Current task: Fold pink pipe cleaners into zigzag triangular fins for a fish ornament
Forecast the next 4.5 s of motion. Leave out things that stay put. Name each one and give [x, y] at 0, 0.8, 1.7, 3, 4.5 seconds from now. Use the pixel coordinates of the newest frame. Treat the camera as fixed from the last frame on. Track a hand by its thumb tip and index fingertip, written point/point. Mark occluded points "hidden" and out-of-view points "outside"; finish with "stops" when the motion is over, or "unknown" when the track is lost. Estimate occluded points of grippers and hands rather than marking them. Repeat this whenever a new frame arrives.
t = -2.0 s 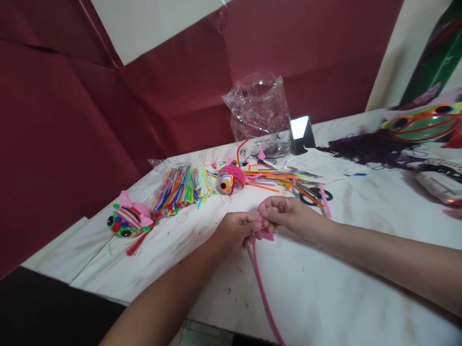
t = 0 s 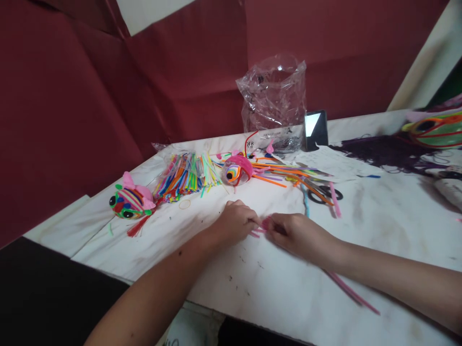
long pink pipe cleaner: [334, 277] [343, 290] [260, 225] [311, 270] [290, 242]
pink zigzag triangular fin: [261, 227] [268, 221] [269, 219] [267, 217] [276, 217]
left hand: [257, 224]/[261, 230] [255, 223]/[258, 227] [256, 222]/[259, 227] [249, 207]/[253, 215] [270, 222]/[265, 228]
right hand: [269, 231]/[274, 237] [273, 230]/[273, 234] [283, 231]/[285, 235] [277, 216]/[281, 224] [278, 214]/[280, 220]

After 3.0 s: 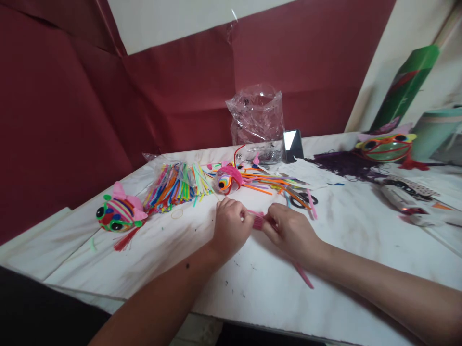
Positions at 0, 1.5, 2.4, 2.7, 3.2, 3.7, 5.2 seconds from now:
long pink pipe cleaner: [297, 266] [279, 242] [282, 239] [277, 242] [270, 241] [279, 241] [277, 245]
pink zigzag triangular fin: [258, 221] [269, 217] stops
left hand: [242, 213]/[245, 220] [261, 226]/[257, 232] [265, 222]/[260, 225] [264, 221]/[258, 224] [258, 221]/[254, 223] [263, 219]/[258, 223] [261, 217]/[258, 222]
right hand: [267, 220]/[271, 227] [268, 217]/[270, 223] [264, 220]/[264, 225] [263, 220]/[262, 225] [269, 211]/[280, 228] [266, 213]/[267, 227] [271, 209]/[272, 218]

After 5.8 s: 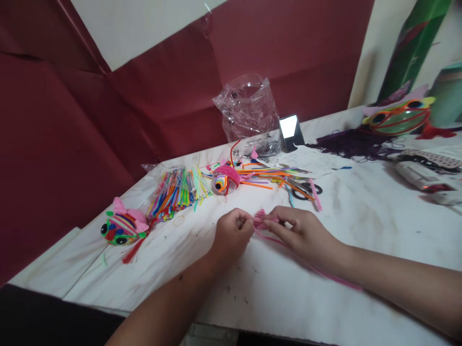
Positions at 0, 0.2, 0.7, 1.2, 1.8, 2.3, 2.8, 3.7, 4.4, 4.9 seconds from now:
long pink pipe cleaner: [274, 240] [270, 236] [288, 247] [290, 246] [294, 248] [291, 247] [292, 247] [290, 243] [287, 244] [286, 243]
left hand: [252, 224]/[252, 226] [250, 220]/[251, 223] [255, 216]/[255, 227] [264, 225]/[257, 228] [268, 230]/[260, 233] [261, 225]/[253, 234] [263, 228]/[259, 231] [261, 225]/[255, 224] [261, 226]/[256, 225] [267, 231]/[259, 222]
right hand: [265, 220]/[270, 234] [265, 223]/[268, 235] [268, 210]/[276, 223] [267, 214]/[274, 226] [267, 217]/[272, 227] [265, 219]/[274, 230] [267, 215]/[276, 227] [264, 219]/[271, 225] [268, 219]/[271, 225] [266, 220]/[267, 226]

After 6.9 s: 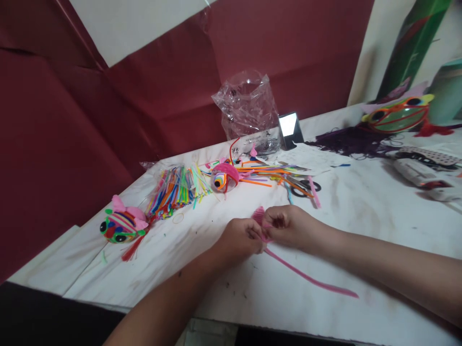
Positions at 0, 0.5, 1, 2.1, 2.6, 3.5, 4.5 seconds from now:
long pink pipe cleaner: [277, 258] [267, 226] [265, 228] [268, 239] [268, 236] [269, 249] [266, 238]
left hand: [262, 247]/[262, 242] [250, 219]/[243, 214] [249, 223]/[245, 216] [257, 233]/[251, 222] [256, 232]/[251, 222] [257, 240]/[251, 223] [256, 229]/[255, 213]
right hand: [267, 233]/[269, 237] [264, 212]/[266, 218] [264, 200]/[267, 212] [262, 207]/[270, 221] [263, 208]/[265, 215] [261, 212]/[263, 225] [262, 208]/[268, 221]

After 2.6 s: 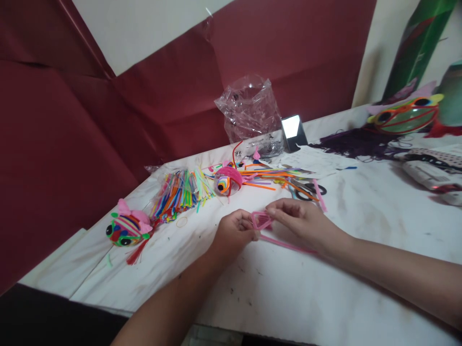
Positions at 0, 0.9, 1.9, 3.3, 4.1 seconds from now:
long pink pipe cleaner: [273, 241] [275, 254] [271, 243] [244, 212] [239, 204]
left hand: [260, 237]/[256, 226] [262, 245]/[255, 227] [261, 234]/[259, 217] [234, 211]/[228, 202] [228, 205]/[222, 200]
right hand: [268, 212]/[269, 220] [266, 216]/[268, 229] [267, 212]/[273, 225] [277, 198]/[279, 201] [268, 230]/[265, 220]

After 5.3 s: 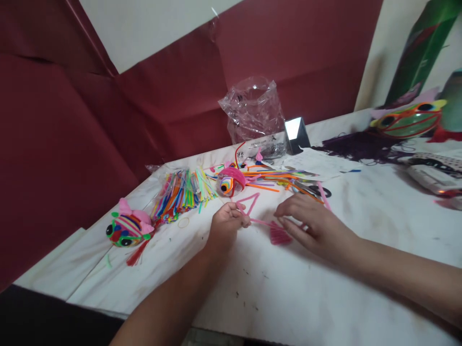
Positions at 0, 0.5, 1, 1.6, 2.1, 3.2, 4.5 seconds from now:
long pink pipe cleaner: [258, 222] [284, 244] [285, 243] [299, 253] [272, 216] [267, 209] [259, 218]
left hand: [249, 220]/[243, 210] [269, 236]/[259, 218] [272, 235]/[261, 221] [262, 233]/[255, 217] [265, 238]/[257, 221] [270, 226]/[262, 224] [255, 216]/[253, 221]
right hand: [283, 219]/[279, 222] [282, 237]/[285, 241] [269, 231]/[274, 240] [269, 236]/[278, 253] [266, 236]/[267, 239] [269, 227]/[274, 233] [276, 233]/[281, 241]

